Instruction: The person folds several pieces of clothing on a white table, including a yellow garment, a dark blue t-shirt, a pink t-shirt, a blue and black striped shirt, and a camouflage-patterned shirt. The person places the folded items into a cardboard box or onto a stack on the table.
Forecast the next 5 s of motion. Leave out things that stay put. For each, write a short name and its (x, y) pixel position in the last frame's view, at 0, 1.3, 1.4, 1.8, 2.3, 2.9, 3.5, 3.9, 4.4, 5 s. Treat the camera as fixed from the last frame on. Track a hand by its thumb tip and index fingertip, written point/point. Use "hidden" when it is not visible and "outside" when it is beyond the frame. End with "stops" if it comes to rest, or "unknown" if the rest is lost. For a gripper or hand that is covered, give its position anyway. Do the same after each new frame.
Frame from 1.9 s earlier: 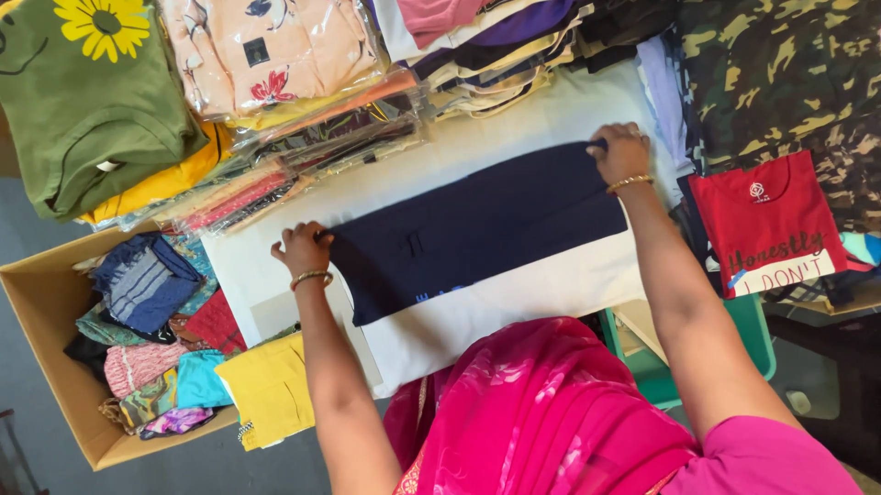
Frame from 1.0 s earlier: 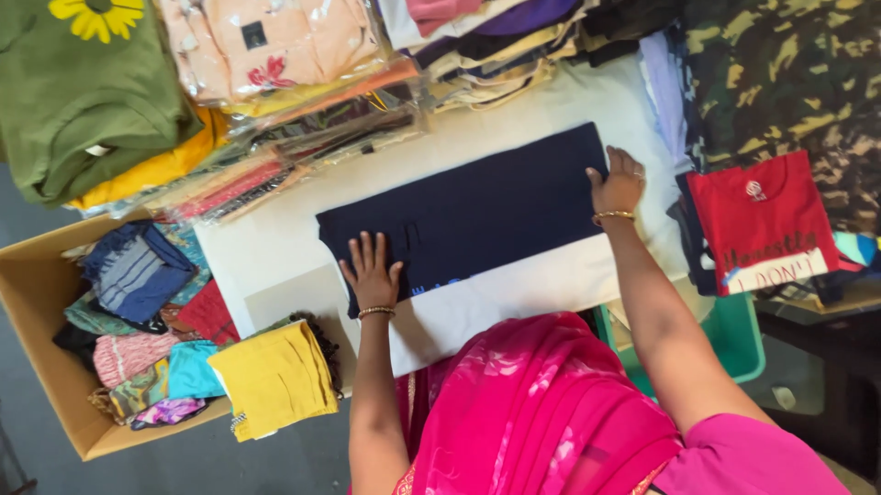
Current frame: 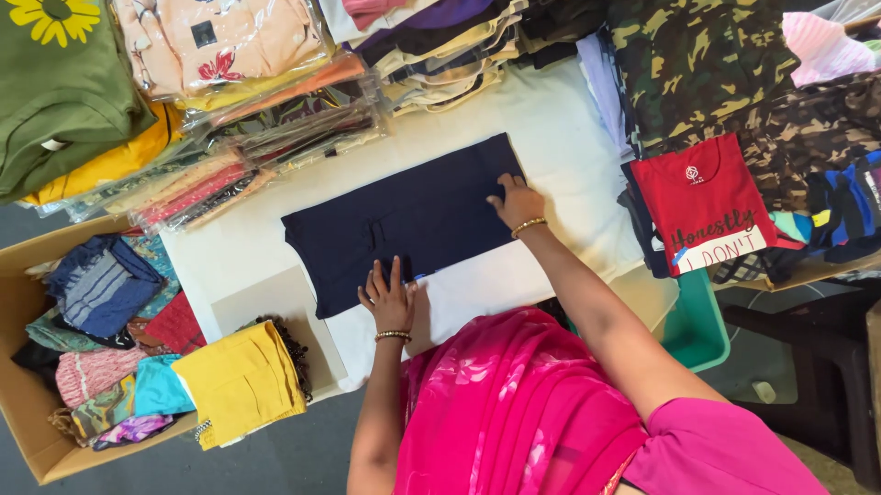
dark blue printed t-shirt: (406, 224) (369, 237) (363, 241) (352, 251) (345, 255) (330, 281) (312, 288) (291, 236) (378, 246) (372, 246)
left hand: (415, 283)/(395, 258) (418, 265)/(414, 250) (414, 255)/(408, 243) (413, 255)/(392, 255) (403, 276)/(389, 267) (306, 335)/(298, 332) (291, 327)/(283, 327) (265, 297)/(259, 290) (375, 315)/(371, 299) (373, 305)/(345, 294)
right hand: (493, 194)/(504, 181) (430, 228)/(434, 195) (411, 238)/(410, 209) (389, 204)/(370, 200) (355, 208)/(348, 198) (270, 258)/(263, 253) (284, 247)/(262, 242) (359, 204)/(347, 197) (450, 266)/(441, 251) (431, 241)/(443, 236)

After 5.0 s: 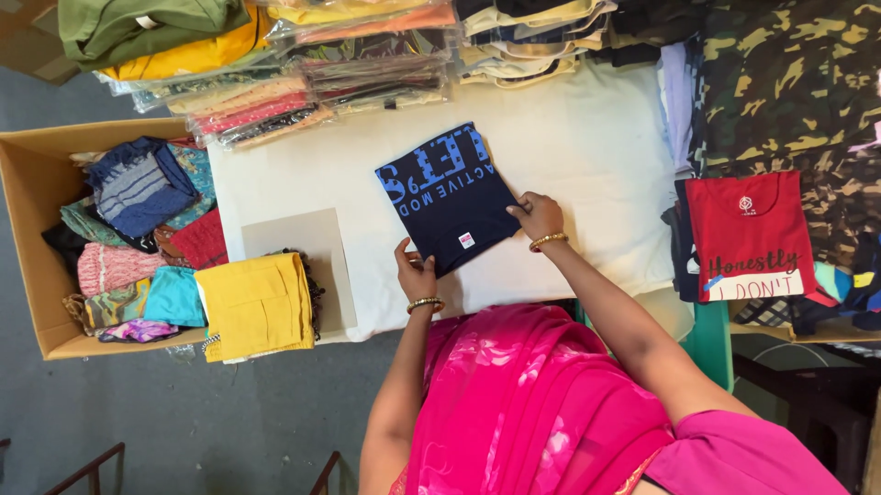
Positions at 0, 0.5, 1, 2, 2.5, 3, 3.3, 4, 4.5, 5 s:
dark blue printed t-shirt: (447, 199) (455, 194) (465, 213) (479, 218) (478, 215) (404, 182) outside outside outside outside
left hand: (432, 258)/(409, 240) (441, 255)/(423, 251) (434, 263)/(415, 242) (441, 239)/(419, 211) (453, 245)/(440, 233) (347, 201)/(345, 164) outside outside outside outside
right hand: (507, 208)/(520, 207) (507, 221)/(519, 209) (521, 237)/(531, 213) (517, 214)/(520, 177) (520, 226)/(516, 216) (453, 185)/(434, 149) outside outside outside outside

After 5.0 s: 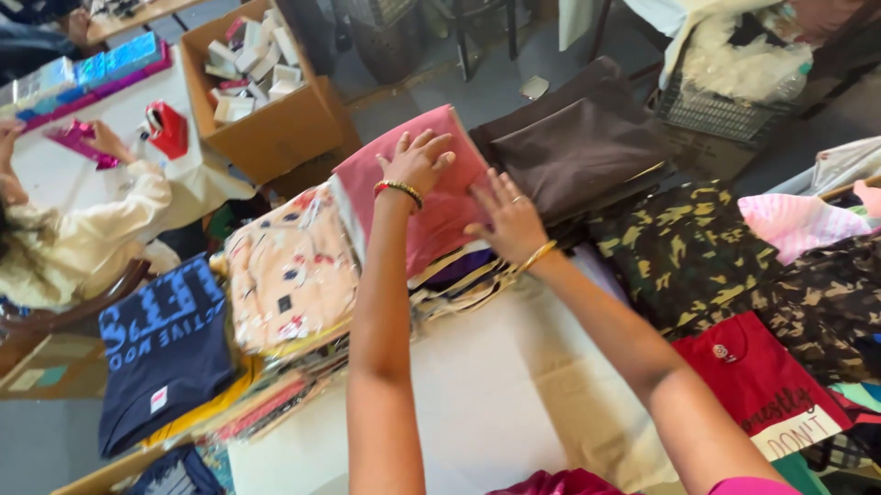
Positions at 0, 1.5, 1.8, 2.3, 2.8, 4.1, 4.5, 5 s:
pink t-shirt: (420, 190) (423, 162) (417, 162) (396, 190) (388, 204) (381, 162) (386, 171) (410, 178)
left hand: (453, 158)/(451, 140) (489, 269)/(494, 250) (469, 221)/(475, 212) (427, 202)/(418, 193) (376, 247)/(357, 235) (338, 214)/(316, 171) (368, 147)/(358, 120) (360, 165)/(330, 150)
right hand: (464, 234)/(473, 186) (509, 166)/(516, 153) (496, 159)/(501, 143) (458, 197)/(458, 182) (397, 146)/(397, 112) (438, 143)/(429, 125) (383, 163)/(371, 122) (386, 159)/(389, 118)

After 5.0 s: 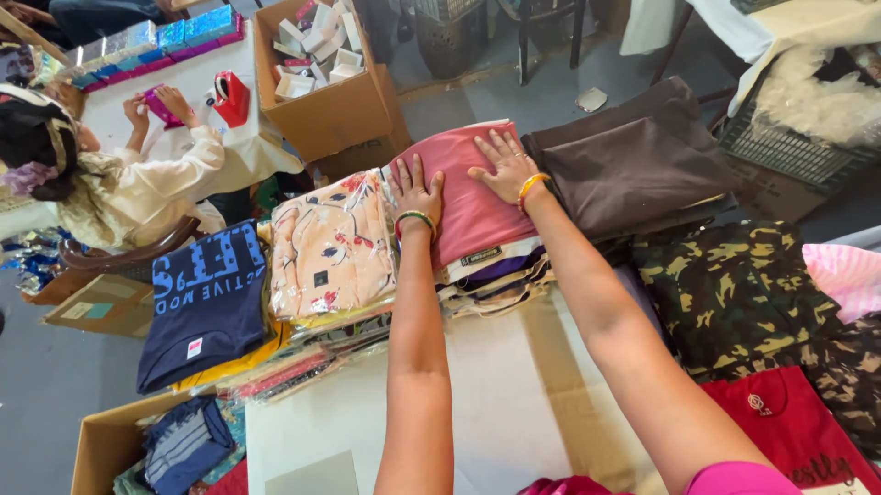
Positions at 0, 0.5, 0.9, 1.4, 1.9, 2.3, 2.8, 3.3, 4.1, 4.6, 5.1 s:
blue and black striped shirt: hidden hidden hidden outside outside outside outside (601, 442) (452, 435) (457, 444) (460, 448)
left hand: (441, 174)/(414, 155) (435, 367)/(435, 346) outside/(496, 459) outside/(472, 493) outside/(488, 494) outside outside (497, 479)/(474, 428) (380, 463)/(384, 444) outside (436, 455)/(431, 439)
right hand: (469, 173)/(478, 136) (599, 339)/(600, 321) (550, 484)/(539, 446) (680, 465)/(669, 454) outside outside outside (647, 443)/(636, 415) (525, 395)/(522, 383) (495, 468)/(491, 455) (547, 401)/(546, 398)

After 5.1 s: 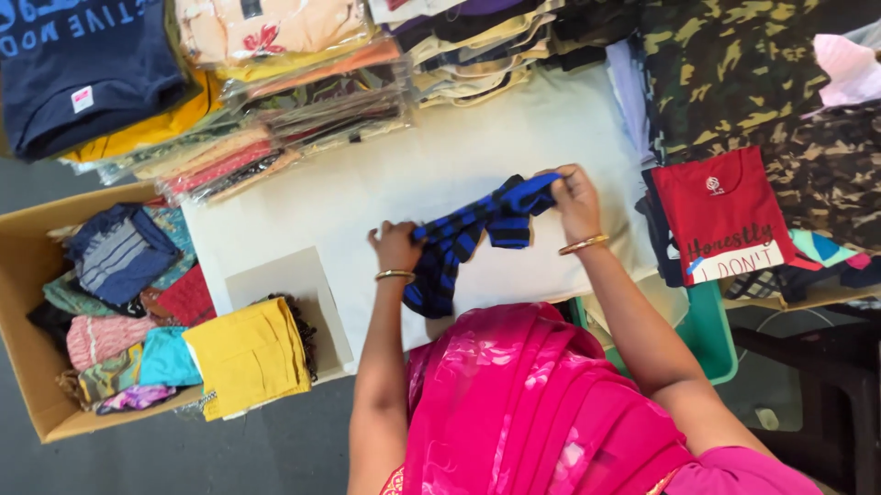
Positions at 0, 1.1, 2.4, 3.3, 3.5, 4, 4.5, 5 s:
blue and black striped shirt: (468, 234) (456, 182) (467, 188) (462, 184) (467, 188) (470, 199) (471, 199) (475, 190)
left hand: (426, 242)/(419, 228) (382, 259)/(357, 252) (373, 251)/(361, 247) (395, 260)/(386, 248) (397, 266)/(387, 253) (395, 271)/(381, 262) (435, 280)/(422, 251) (389, 201)/(376, 179)
right hand: (548, 182)/(548, 179) (544, 236)/(557, 211) (551, 205)/(560, 189) (561, 213)/(558, 211) (574, 216)/(572, 214) (572, 237)/(568, 227) (532, 249)/(528, 217) (535, 143)/(534, 131)

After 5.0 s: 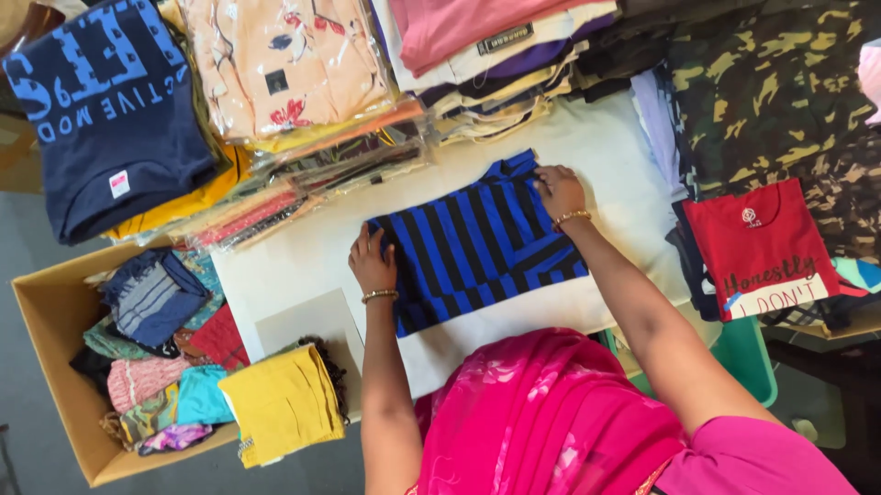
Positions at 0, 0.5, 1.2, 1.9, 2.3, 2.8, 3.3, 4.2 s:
blue and black striped shirt: (475, 247) (478, 247) (473, 248) (476, 257) (474, 259) (461, 270) (451, 272) (514, 249)
left hand: (391, 247)/(377, 227) (379, 229)/(367, 221) (369, 247)/(365, 242) (371, 260)/(372, 251) (376, 261)/(365, 247) (393, 326)/(366, 329) (405, 326)/(391, 327) (525, 241)/(520, 240)
right hand: (535, 185)/(534, 173) (533, 157)/(533, 146) (552, 183)/(547, 181) (548, 204)/(542, 196) (539, 204)/(534, 186) (415, 280)/(397, 268) (377, 268)/(364, 272) (572, 242)/(568, 231)

